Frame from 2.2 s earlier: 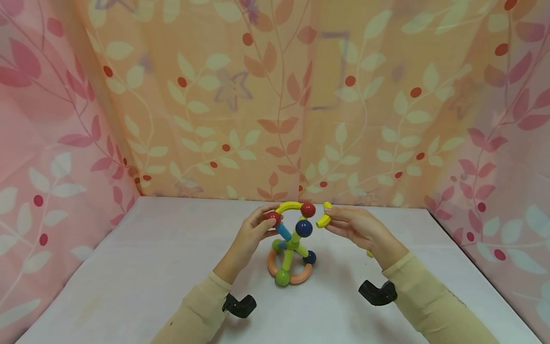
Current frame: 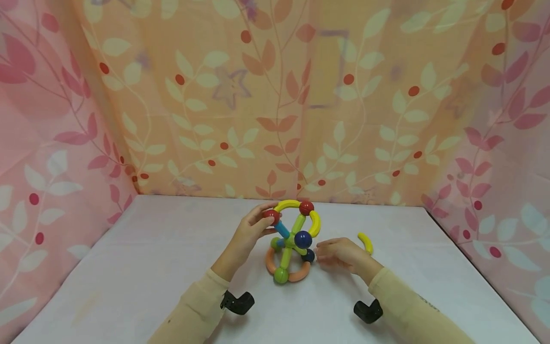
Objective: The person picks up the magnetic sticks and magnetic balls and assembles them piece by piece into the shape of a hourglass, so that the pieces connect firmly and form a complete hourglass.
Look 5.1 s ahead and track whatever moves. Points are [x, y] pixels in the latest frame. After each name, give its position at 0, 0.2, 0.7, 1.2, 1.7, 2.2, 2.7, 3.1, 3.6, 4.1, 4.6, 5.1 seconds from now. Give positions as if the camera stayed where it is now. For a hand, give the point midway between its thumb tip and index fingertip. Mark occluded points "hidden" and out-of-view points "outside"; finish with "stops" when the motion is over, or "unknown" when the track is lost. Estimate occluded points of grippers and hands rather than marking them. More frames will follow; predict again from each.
curved yellow magnetic stick: [316, 223] [317, 223] [314, 214] [314, 213] [314, 213] [314, 213] [314, 213] [314, 213] [314, 213] [314, 210] [313, 204] [313, 202]
right hand: [315, 248] [311, 254] [308, 247] [313, 245] [309, 248] [311, 251] [291, 266] [289, 268] [290, 269] [297, 268] [307, 261] [307, 259]

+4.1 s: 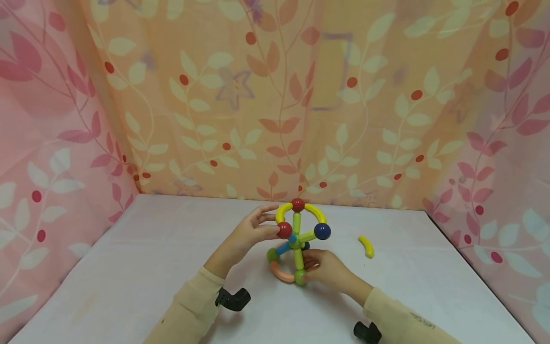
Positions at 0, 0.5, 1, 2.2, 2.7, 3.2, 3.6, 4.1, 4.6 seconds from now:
curved yellow magnetic stick: [316, 212] [315, 206] [315, 204] [307, 202] stops
curved yellow magnetic stick: [367, 246] [367, 246] [367, 246] [367, 246] [366, 245] [346, 237] [336, 233] [329, 230] [326, 229]
left hand: [279, 217] [284, 221] [285, 220] [280, 205] stops
right hand: [298, 270] [309, 263] [308, 261] [374, 242] [368, 248] [346, 238] [333, 232] [325, 228] [321, 227]

